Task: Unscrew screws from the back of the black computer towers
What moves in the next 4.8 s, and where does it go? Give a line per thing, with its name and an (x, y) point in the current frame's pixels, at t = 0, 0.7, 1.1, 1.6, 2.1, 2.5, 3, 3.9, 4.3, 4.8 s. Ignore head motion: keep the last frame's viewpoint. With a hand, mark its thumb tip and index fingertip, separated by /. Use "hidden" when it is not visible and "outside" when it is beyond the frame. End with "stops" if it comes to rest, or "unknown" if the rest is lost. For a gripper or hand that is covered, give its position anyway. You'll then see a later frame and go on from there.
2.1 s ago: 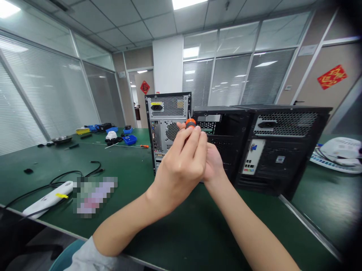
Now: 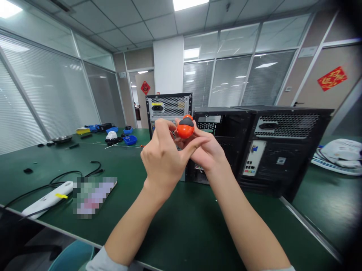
left hand: (209, 139)/(175, 128) (201, 131)/(178, 128) (202, 136)/(181, 131) (193, 136)/(184, 129) (182, 137)/(188, 129) (179, 139)/(190, 130) (182, 138)/(191, 130) (186, 143)/(196, 135) (187, 146)/(198, 138) (186, 145)/(193, 143)
right hand: (187, 122)/(183, 116) (184, 126)/(182, 121) (183, 128)/(178, 118) (183, 131)/(182, 119) (186, 130)/(187, 128) (188, 129)/(185, 128) (193, 123)/(187, 124) (190, 117)/(186, 126) (190, 117)/(180, 125) (192, 117)/(183, 126)

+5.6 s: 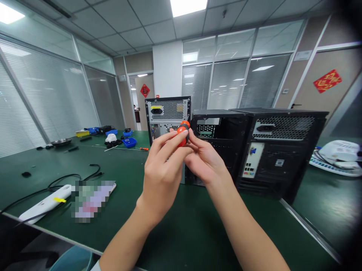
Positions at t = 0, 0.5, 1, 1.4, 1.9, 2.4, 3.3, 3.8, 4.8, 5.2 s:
left hand: (183, 151)/(193, 151) (180, 150)/(184, 137) (194, 148)/(174, 136) (197, 142)/(172, 134) (191, 138)/(172, 134) (192, 139)/(176, 135) (184, 140)/(179, 128) (181, 140)/(180, 127) (176, 143)/(188, 136) (180, 147)/(195, 140)
right hand: (185, 129)/(184, 128) (185, 130)/(185, 126) (184, 134)/(178, 129) (182, 138)/(177, 124) (185, 134)/(182, 129) (186, 131)/(179, 128) (187, 131)/(183, 129) (186, 132)/(185, 129) (189, 123)/(183, 131) (189, 123)/(186, 129)

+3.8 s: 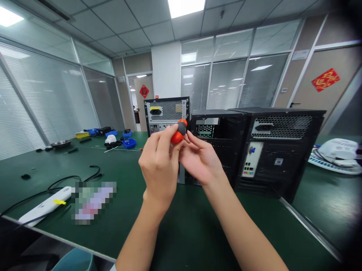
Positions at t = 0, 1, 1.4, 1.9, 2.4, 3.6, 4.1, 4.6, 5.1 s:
left hand: (179, 140)/(178, 127) (174, 143)/(186, 136) (179, 147)/(193, 141) (175, 144)/(188, 134) (176, 140)/(182, 123) (186, 144)/(193, 129) (192, 139)/(180, 122) (196, 133)/(178, 122) (190, 132)/(177, 123)
right hand: (185, 132)/(183, 129) (188, 124)/(182, 131) (187, 123)/(185, 130) (181, 120)/(182, 126) (178, 114)/(178, 123) (188, 120)/(188, 123) (186, 120)/(184, 121) (183, 126)/(179, 117) (182, 123)/(178, 117)

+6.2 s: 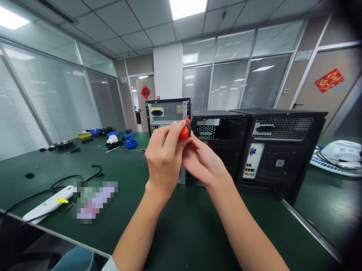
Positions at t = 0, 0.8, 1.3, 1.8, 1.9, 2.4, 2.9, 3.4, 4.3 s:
left hand: (186, 135)/(185, 123) (178, 134)/(189, 121) (180, 133)/(192, 121) (182, 134)/(195, 121) (182, 133)/(196, 122) (182, 136)/(197, 124) (183, 140)/(199, 130) (184, 143)/(198, 135) (185, 148)/(201, 141)
right hand: (187, 130)/(184, 130) (189, 131)/(185, 133) (191, 131)/(187, 137) (192, 131)/(187, 136) (193, 131)/(187, 136) (193, 129)/(188, 136) (190, 116)/(185, 125) (187, 117)/(186, 125) (189, 125)/(187, 129)

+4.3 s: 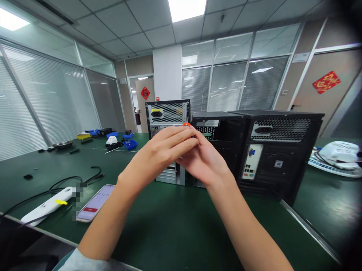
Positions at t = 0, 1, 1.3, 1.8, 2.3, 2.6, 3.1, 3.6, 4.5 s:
orange and black screwdriver: (187, 126) (186, 135) (184, 135) (183, 135) (185, 133) (184, 133) (184, 133) (184, 132) (187, 128)
left hand: (185, 149)/(200, 142) (182, 153)/(186, 136) (200, 144)/(177, 133) (198, 140)/(180, 136) (198, 139)/(182, 133) (196, 140)/(182, 133) (191, 141)/(183, 132) (183, 142)/(186, 132) (186, 147)/(199, 135)
right hand: (189, 126)/(187, 130) (190, 126)/(187, 130) (189, 126)/(183, 130) (187, 127)/(182, 129) (188, 127)/(185, 125) (186, 127)/(181, 122) (186, 131)/(185, 126) (185, 132)/(187, 129) (192, 131)/(191, 130)

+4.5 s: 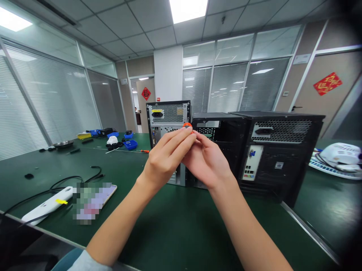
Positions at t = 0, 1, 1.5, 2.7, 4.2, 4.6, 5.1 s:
orange and black screwdriver: (188, 129) (188, 129) (188, 128) (183, 131) (181, 138) (182, 137) (187, 137)
left hand: (187, 148)/(199, 136) (191, 152)/(203, 148) (190, 151)/(203, 149) (184, 154)/(193, 157) (185, 149)/(182, 134) (187, 145)/(182, 131) (188, 145)/(191, 129)
right hand: (192, 132)/(192, 131) (191, 128)/(190, 132) (191, 128)/(190, 132) (185, 128)/(182, 135) (182, 133)/(181, 128) (182, 131)/(177, 124) (186, 136)/(182, 121)

